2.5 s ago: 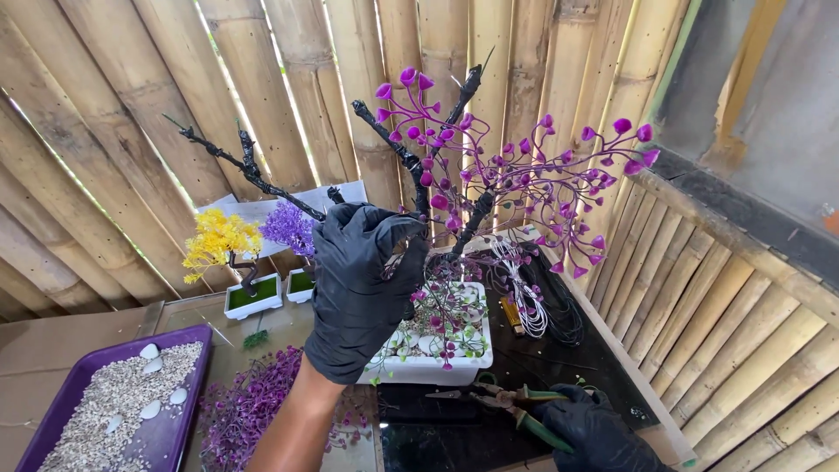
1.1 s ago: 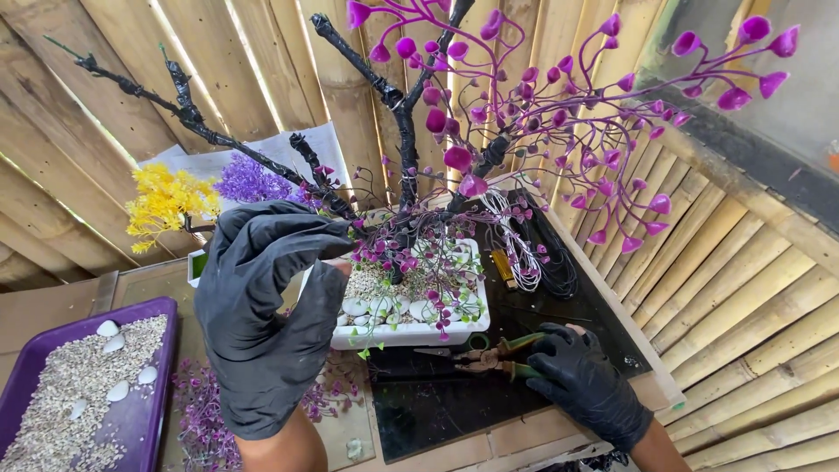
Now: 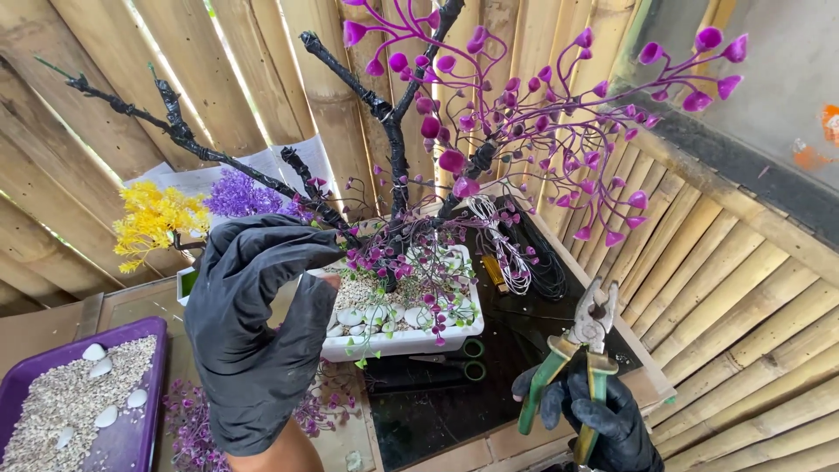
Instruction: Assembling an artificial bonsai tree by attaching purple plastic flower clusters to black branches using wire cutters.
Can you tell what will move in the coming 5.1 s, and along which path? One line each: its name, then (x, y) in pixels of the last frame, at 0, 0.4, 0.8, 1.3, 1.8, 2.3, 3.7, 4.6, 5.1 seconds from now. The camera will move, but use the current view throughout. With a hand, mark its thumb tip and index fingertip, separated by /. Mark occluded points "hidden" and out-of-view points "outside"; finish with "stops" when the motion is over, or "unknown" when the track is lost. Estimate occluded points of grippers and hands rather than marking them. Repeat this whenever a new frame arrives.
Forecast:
green-handled pliers: (578, 351) (565, 371) (549, 361) (535, 354) (505, 299) (458, 282) (459, 254) (461, 246) (461, 244)
left hand: (330, 264)/(332, 255) (334, 258)/(344, 247) (345, 247)/(350, 238) (339, 243)/(339, 230) (310, 235)/(318, 225) (395, 190)/(390, 163) (434, 188)/(416, 138) (426, 188)/(418, 152) (435, 188)/(418, 158)
right hand: (585, 405)/(585, 412) (568, 400)/(546, 356) (555, 393)/(533, 358) (543, 385)/(522, 354) (514, 341)/(489, 358) (475, 311)/(451, 343) (462, 263)/(448, 281) (463, 258)/(451, 270) (454, 261)/(451, 259)

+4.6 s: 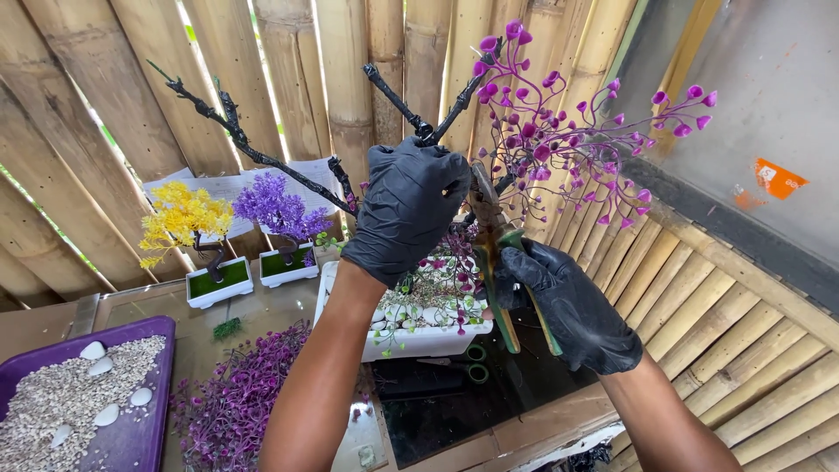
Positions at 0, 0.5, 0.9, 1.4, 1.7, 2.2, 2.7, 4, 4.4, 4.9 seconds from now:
green-handled pliers: (499, 241) (499, 240) (501, 239) (503, 239) (506, 239) (505, 237) (509, 238) (508, 235) (511, 255) (610, 336)
left hand: (470, 194)/(469, 164) (479, 194)/(470, 169) (476, 194)/(471, 172) (477, 193)/(469, 173) (482, 181)/(462, 165) (488, 190)/(475, 173) (487, 187)/(471, 164) (489, 162)/(466, 137) (431, 177)/(403, 162) (438, 365)/(434, 362)
right hand: (503, 250)/(488, 262) (495, 252)/(487, 255) (497, 249)/(485, 258) (502, 250)/(485, 260) (495, 246)/(477, 259) (510, 247)/(499, 255) (504, 243)/(496, 268) (492, 244)/(490, 263) (500, 273)/(500, 280) (616, 349)/(576, 344)

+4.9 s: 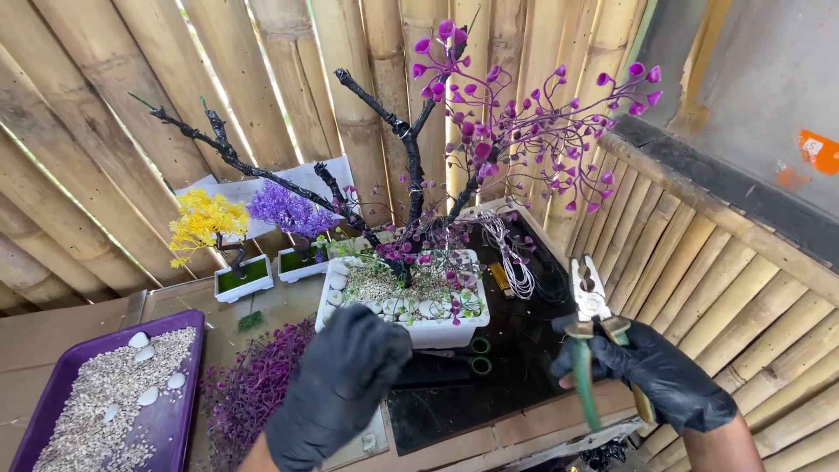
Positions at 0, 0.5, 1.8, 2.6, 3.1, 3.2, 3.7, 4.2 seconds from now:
green-handled pliers: (596, 328) (543, 299) stops
left hand: (405, 355)/(400, 352) (398, 383)/(403, 381) (464, 204)/(459, 183) (476, 179)/(455, 168) (476, 186)/(463, 173) (485, 185)/(470, 172) (472, 188)/(468, 178) (472, 187)/(465, 176)
right hand: (596, 341)/(561, 337) (538, 315)/(545, 293) (484, 205)/(487, 177) (465, 181)/(472, 166) (478, 184)/(481, 179) (475, 185)/(477, 173) (474, 184)/(481, 174) (485, 184)/(487, 177)

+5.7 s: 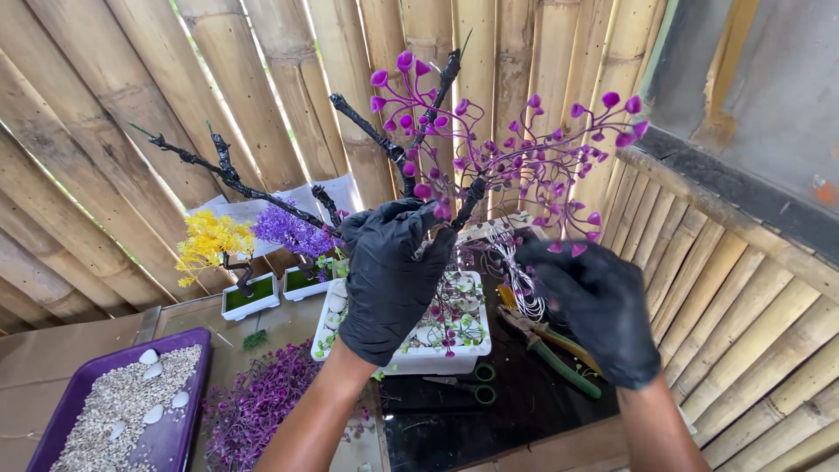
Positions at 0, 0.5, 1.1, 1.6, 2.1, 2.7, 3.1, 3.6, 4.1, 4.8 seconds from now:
green-handled pliers: (541, 341) (541, 343) (593, 337) (571, 381) (469, 316) (455, 297) (451, 302) (455, 299) (459, 297) (450, 296)
left hand: (456, 230)/(446, 201) (439, 228)/(439, 205) (447, 225)/(447, 214) (421, 251)/(428, 228) (425, 214)/(431, 203) (432, 214)/(439, 204) (444, 219)/(445, 211) (451, 223)/(445, 218) (451, 218)/(456, 212) (455, 222)/(458, 206)
right hand: (520, 262)/(523, 240) (556, 375)/(560, 352) (616, 367)/(621, 367) (590, 436)/(554, 397) (499, 363)/(460, 353) (484, 333)/(437, 326) (481, 345)/(443, 311) (487, 345)/(448, 312) (490, 337)/(443, 307) (475, 344)/(440, 322)

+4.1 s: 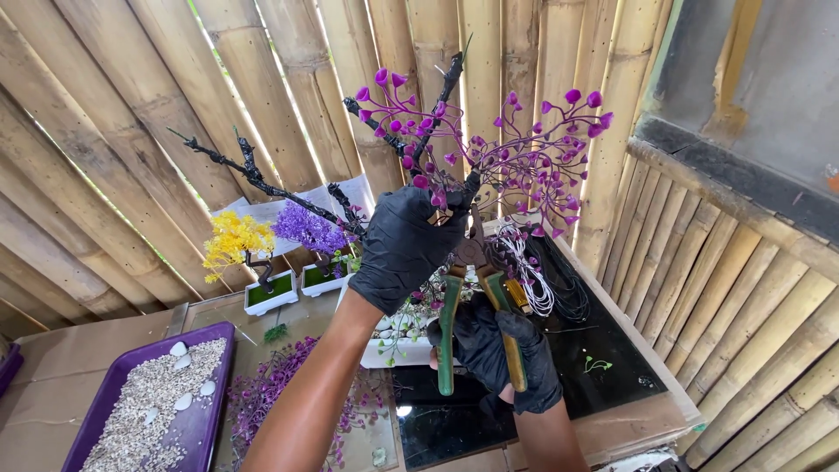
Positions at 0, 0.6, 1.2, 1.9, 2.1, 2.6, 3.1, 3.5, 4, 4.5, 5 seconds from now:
green-handled pliers: (472, 278) (463, 278) (467, 276) (472, 282) (474, 286) (539, 292) (519, 268) (521, 270) (525, 262) (531, 254) (531, 250)
left hand: (463, 205)/(468, 199) (467, 209)/(469, 194) (464, 211)/(469, 196) (444, 203)/(451, 194) (449, 204)/(451, 203) (455, 211)/(461, 200) (458, 206)/(462, 194) (465, 208)/(464, 199) (463, 209)/(462, 197) (470, 216)/(470, 193) (472, 214)/(471, 190)
right hand: (501, 315)/(457, 290) (487, 323)/(454, 303) (492, 313)/(459, 283) (509, 317)/(461, 283) (499, 334)/(458, 306) (540, 334)/(546, 315) (513, 304)/(530, 287) (522, 304)/(532, 287) (522, 299)/(526, 273) (520, 291)/(531, 253) (517, 290)/(529, 246)

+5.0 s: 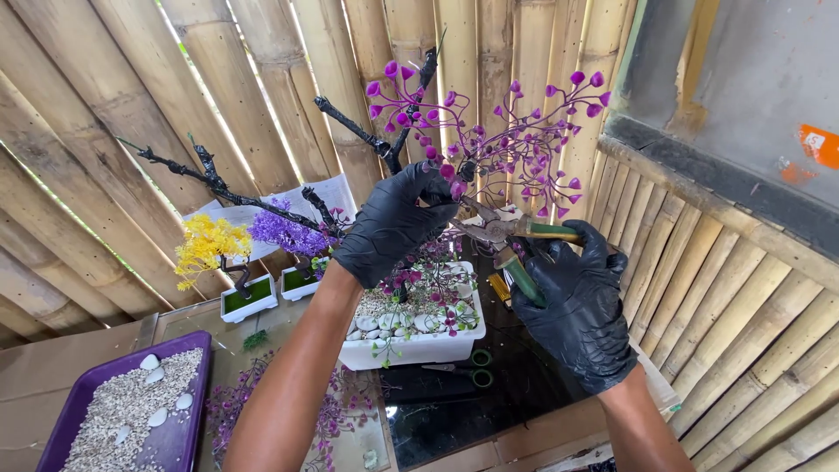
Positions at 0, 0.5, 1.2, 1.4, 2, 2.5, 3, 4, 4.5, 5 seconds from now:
green-handled pliers: (516, 244) (515, 249) (485, 295) (475, 286) (461, 274) (462, 271) (471, 270) (540, 358) (546, 360) (528, 343)
left hand: (458, 210)/(456, 186) (454, 206)/(452, 188) (434, 195)/(444, 192) (439, 194)/(443, 196) (451, 204)/(450, 188) (455, 208)/(450, 193) (457, 208)/(448, 194) (371, 216)/(372, 202) (335, 410)/(335, 378) (348, 420)/(353, 396)
right hand: (505, 284)/(515, 240) (498, 290)/(517, 256) (499, 323)/(466, 318) (502, 312)/(451, 317) (497, 296)/(444, 295) (486, 275)/(451, 268) (496, 270)/(469, 280) (552, 386)/(540, 395) (553, 379)/(558, 366) (537, 363)/(542, 350)

